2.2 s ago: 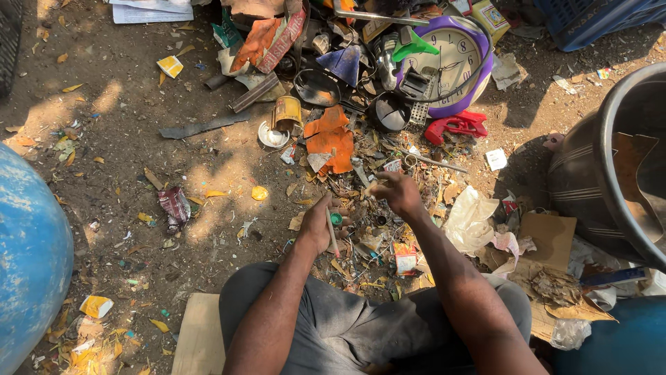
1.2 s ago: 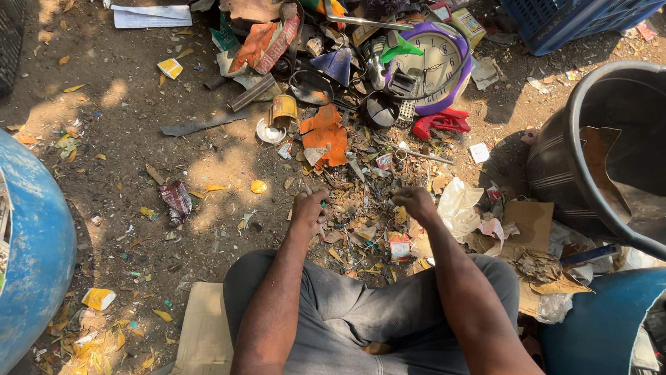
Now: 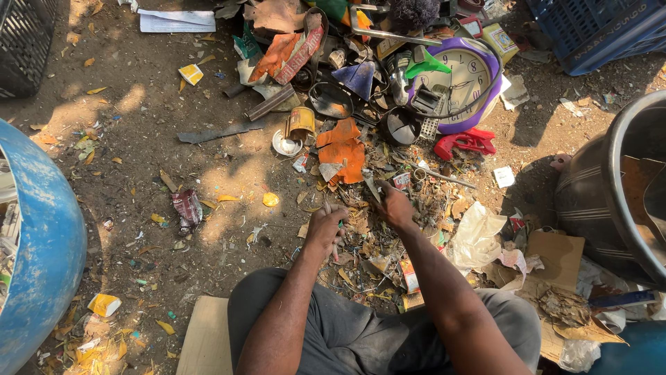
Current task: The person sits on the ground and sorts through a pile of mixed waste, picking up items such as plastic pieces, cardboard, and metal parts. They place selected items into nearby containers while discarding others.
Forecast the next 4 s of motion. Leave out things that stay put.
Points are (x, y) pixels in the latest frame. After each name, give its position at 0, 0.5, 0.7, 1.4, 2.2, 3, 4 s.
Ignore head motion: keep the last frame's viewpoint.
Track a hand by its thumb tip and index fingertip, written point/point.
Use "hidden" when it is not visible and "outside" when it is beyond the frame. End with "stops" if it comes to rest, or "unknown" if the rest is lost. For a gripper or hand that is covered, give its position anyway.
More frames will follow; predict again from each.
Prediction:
bunch of thin stick and green plastic bits: (336, 227) (336, 225) (335, 225) (305, 230) hidden hidden hidden
handful of small dark metal parts: hidden (392, 211) (392, 221) (391, 260) (383, 251) (516, 228) (624, 263)
grey plastic strip: (373, 190) (364, 189) (365, 186) (308, 234) hidden hidden hidden
left hand: (346, 212)/(346, 210) (344, 212)/(344, 211) (343, 209)/(342, 210) (301, 202)/(305, 205) unknown
right hand: (372, 198)/(378, 184) (393, 192)/(392, 191) (367, 188)/(366, 195) (389, 228)/(383, 232) (402, 228)/(386, 230) (550, 214)/(519, 205) outside/(656, 248)

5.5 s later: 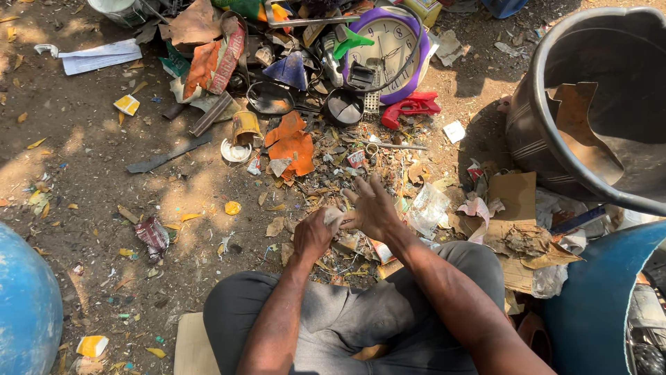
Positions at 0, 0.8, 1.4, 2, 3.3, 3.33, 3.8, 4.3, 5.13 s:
crumpled translucent plastic sheet: (428, 209) (428, 209) (428, 209) (421, 231) (193, 252) (165, 267) outside hidden hidden
small whitish plastic scrap: (332, 217) (296, 212) (289, 210) (301, 210) hidden hidden hidden hidden hidden
left hand: (333, 219)/(325, 213) (291, 202)/(294, 200) (279, 198)/(287, 195) (296, 199)/(300, 193) (217, 250)/(208, 246) (198, 260)/(189, 258) outside unknown
right hand: (382, 174)/(359, 177) (365, 193)/(345, 178) (418, 192)/(423, 176) (432, 200)/(434, 193) (364, 192)/(365, 182) (361, 191)/(361, 181) (350, 199)/(354, 187) (344, 229)/(342, 207) (400, 205)/(398, 187)

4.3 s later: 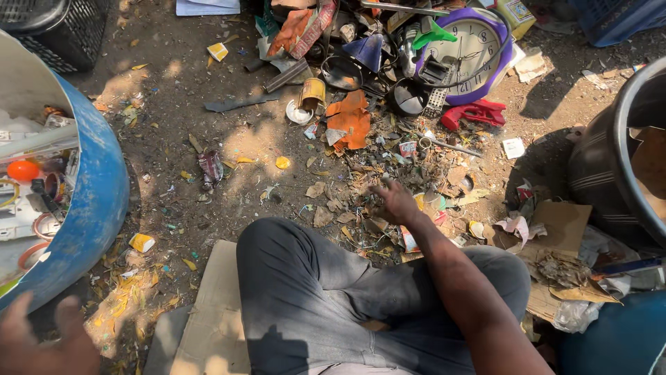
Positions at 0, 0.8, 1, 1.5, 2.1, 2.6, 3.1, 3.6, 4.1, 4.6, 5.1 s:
flat beige rounded shard: hidden (420, 201) (418, 199) (342, 175) (411, 208) (471, 147) (647, 172) stops
teal plastic shard: hidden (390, 214) (390, 214) (390, 214) (390, 214) (390, 214) (390, 214) (390, 214) (390, 214) (397, 191) (352, 195)
green plastic shard: hidden hidden hidden hidden hidden hidden hidden hidden (371, 209) (371, 210) (370, 191)
right hand: (375, 207)/(378, 186) (433, 199)/(435, 182) (419, 199)/(422, 191) (424, 194)/(427, 186) (426, 205)/(425, 192) (496, 172)/(504, 162) (438, 193)/(442, 195) (444, 200)/(446, 202) (397, 199)/(396, 200) (400, 194)/(404, 200) (375, 196)/(377, 201)

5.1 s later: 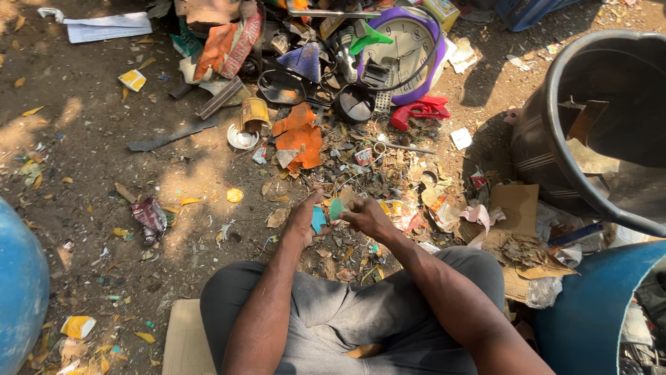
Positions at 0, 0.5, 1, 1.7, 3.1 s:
teal plastic shard: (317, 219) (321, 215) (324, 216) (322, 209) (333, 208)
green plastic shard: (336, 209) (322, 211) (325, 213) (320, 205) hidden
light green plastic strip: hidden (400, 188) (400, 188) (400, 188) (362, 180)
round brown scrap piece: hidden hidden hidden (421, 189) (325, 216)
left hand: (318, 194)/(320, 200) (322, 198)/(323, 198) (324, 199)/(326, 198) (324, 207)/(318, 189) (319, 188)/(330, 194)
right hand: (342, 215)/(345, 218) (413, 200)/(417, 199) (444, 194)/(443, 186) (424, 194)/(422, 167) (371, 184)/(370, 186)

